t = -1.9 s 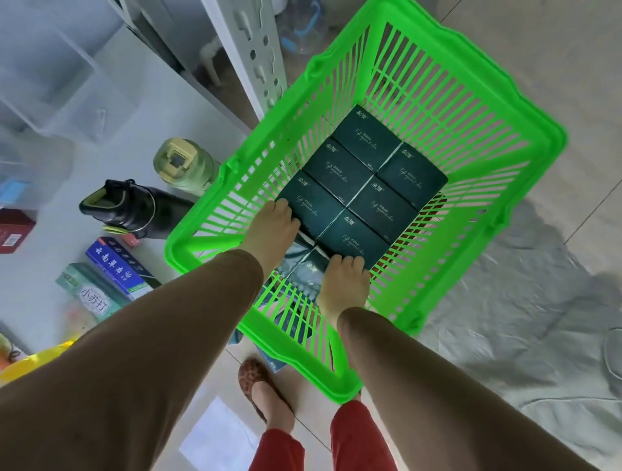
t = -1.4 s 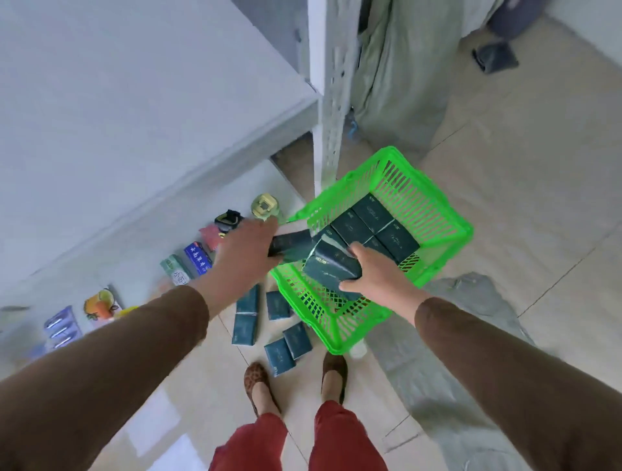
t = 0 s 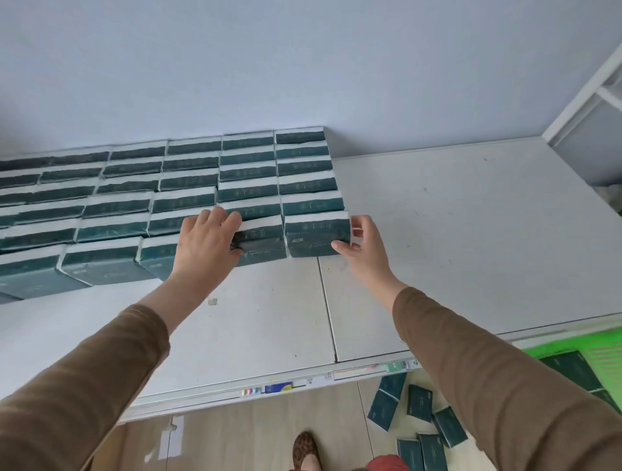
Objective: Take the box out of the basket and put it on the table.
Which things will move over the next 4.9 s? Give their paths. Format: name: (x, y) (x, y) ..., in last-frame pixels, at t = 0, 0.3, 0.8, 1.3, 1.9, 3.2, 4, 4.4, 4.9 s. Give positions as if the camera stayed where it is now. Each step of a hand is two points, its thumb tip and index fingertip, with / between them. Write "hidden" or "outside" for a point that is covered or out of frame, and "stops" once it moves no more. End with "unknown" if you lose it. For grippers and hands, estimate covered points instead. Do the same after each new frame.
dark green tissue pack: (528, 379) (528, 379) (528, 379) (528, 379) (533, 385) (549, 303) (348, 143) (351, 144) (353, 140)
dark green tissue pack: (558, 421) (558, 421) (558, 421) (558, 421) (559, 417) outside (410, 138) (393, 140) (392, 136)
left hand: (238, 252)/(233, 229) (251, 258)/(241, 229) (446, 327)/(449, 293) (620, 432)/(621, 408) (533, 385)/(548, 380) (552, 320)/(547, 295) (336, 149)/(333, 129) (339, 149)/(334, 130) (472, 221)/(465, 202)
right hand: (334, 243)/(347, 226) (336, 246)/(353, 233) (501, 332)/(506, 315) outside (564, 427)/(567, 419) outside (419, 148)/(432, 145) (403, 145)/(415, 138) (525, 225)/(518, 211)

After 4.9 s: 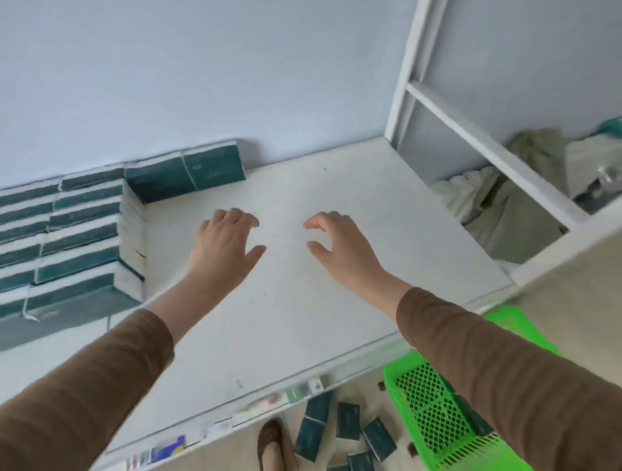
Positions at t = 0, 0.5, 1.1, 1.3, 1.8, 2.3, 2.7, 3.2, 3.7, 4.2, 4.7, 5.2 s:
dark green tissue pack: (455, 367) (455, 367) (455, 367) (458, 370) (450, 380) (445, 360) (245, 256) (163, 188) (165, 189) (156, 186) stops
dark green tissue pack: (484, 406) (484, 406) (484, 406) (477, 399) (481, 404) (544, 368) (341, 255) (220, 174) (214, 177) stops
left hand: (263, 246)/(256, 226) (506, 410)/(504, 389) (453, 375)/(465, 363) (451, 371)/(464, 361) (442, 382)/(445, 365) (439, 382)/(424, 352) (227, 272)/(219, 244) (151, 198)/(144, 174) (155, 201)/(138, 178) (353, 299)/(346, 268) (517, 410)/(517, 385) (473, 357)/(486, 347)
right hand: (314, 242)/(309, 228) (549, 416)/(544, 402) (487, 410)/(492, 400) (482, 406)/(485, 397) (483, 418)/(494, 403) (553, 397)/(541, 350) (361, 264)/(368, 237) (238, 181)/(249, 163) (233, 185)/(250, 161) (400, 299)/(392, 276) (547, 420)/(543, 401) (508, 388)/(508, 381)

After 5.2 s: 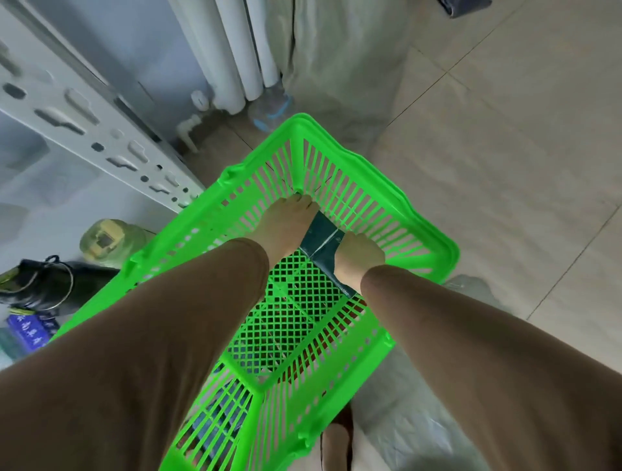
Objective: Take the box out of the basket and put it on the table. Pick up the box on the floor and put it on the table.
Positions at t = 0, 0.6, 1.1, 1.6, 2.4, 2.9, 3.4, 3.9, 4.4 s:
dark green tissue pack: (313, 229) (279, 261) hidden hidden hidden hidden hidden hidden hidden
dark green tissue pack: (337, 260) (322, 274) hidden hidden hidden hidden hidden hidden hidden
left hand: (294, 228)/(312, 205) (262, 266)/(263, 236) unknown
right hand: (346, 253)/(349, 240) (336, 284)/(337, 256) unknown

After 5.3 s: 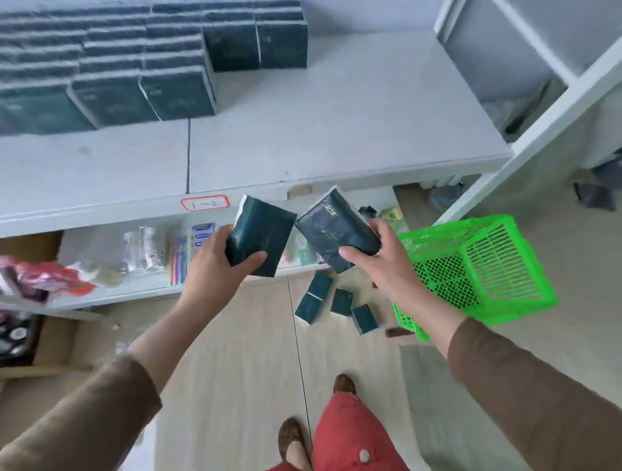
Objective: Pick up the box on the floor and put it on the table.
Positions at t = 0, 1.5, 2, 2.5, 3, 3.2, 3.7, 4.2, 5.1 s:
dark green tissue pack: (260, 236) (245, 75) (231, 65) stops
dark green tissue pack: (336, 230) (289, 69) (283, 61) stops
dark green tissue pack: (308, 309) (308, 309) (308, 309) (308, 309) (308, 309) (308, 309) (311, 312) (303, 325) (276, 96)
dark green tissue pack: (341, 302) (341, 302) (341, 302) (341, 302) (341, 302) (341, 302) (339, 303) (334, 315) (344, 94)
left hand: (262, 254)/(243, 246) (231, 71)/(223, 39) (272, 114)/(263, 92) (300, 296)/(301, 285) (301, 353)/(298, 345) (302, 337)/(299, 331) (314, 320)/(298, 311) (302, 336)/(291, 330) (262, 113)/(255, 82)
right hand: (340, 251)/(356, 231) (295, 66)/(304, 42) (331, 116)/(332, 99) (361, 284)/(360, 278) (351, 347)/(355, 343) (345, 327)/(351, 326) (330, 307)/(346, 309) (331, 325)/(341, 321) (348, 111)/(362, 102)

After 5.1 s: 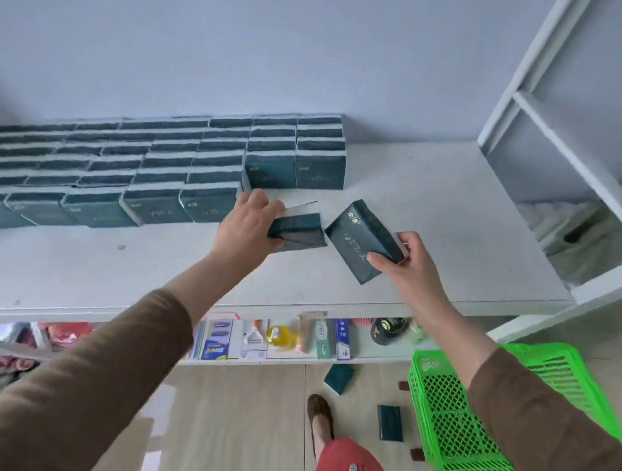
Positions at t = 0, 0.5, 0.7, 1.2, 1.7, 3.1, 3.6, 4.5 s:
dark green tissue pack: (296, 228) (277, 181) (274, 182) (272, 177) stops
dark green tissue pack: (364, 242) (335, 188) (321, 183) stops
dark green tissue pack: (338, 378) (338, 378) (338, 378) (338, 378) (338, 378) (331, 414) (279, 443) (274, 201)
dark green tissue pack: (390, 422) (390, 422) (390, 422) (390, 422) (390, 422) (369, 433) (346, 415) (346, 209)
left hand: (281, 240)/(279, 211) (255, 187)/(261, 159) (254, 192)/(260, 167) (275, 221)/(272, 195) (295, 449)/(296, 426) (333, 424)/(323, 417) (277, 458)/(260, 448) (258, 206)/(264, 183)
right hand: (368, 255)/(386, 241) (343, 199)/(355, 180) (331, 191)/(343, 171) (345, 234)/(355, 212) (352, 462)/(352, 448) (365, 440)/(375, 444) (344, 434)/(359, 432) (351, 227)/(367, 210)

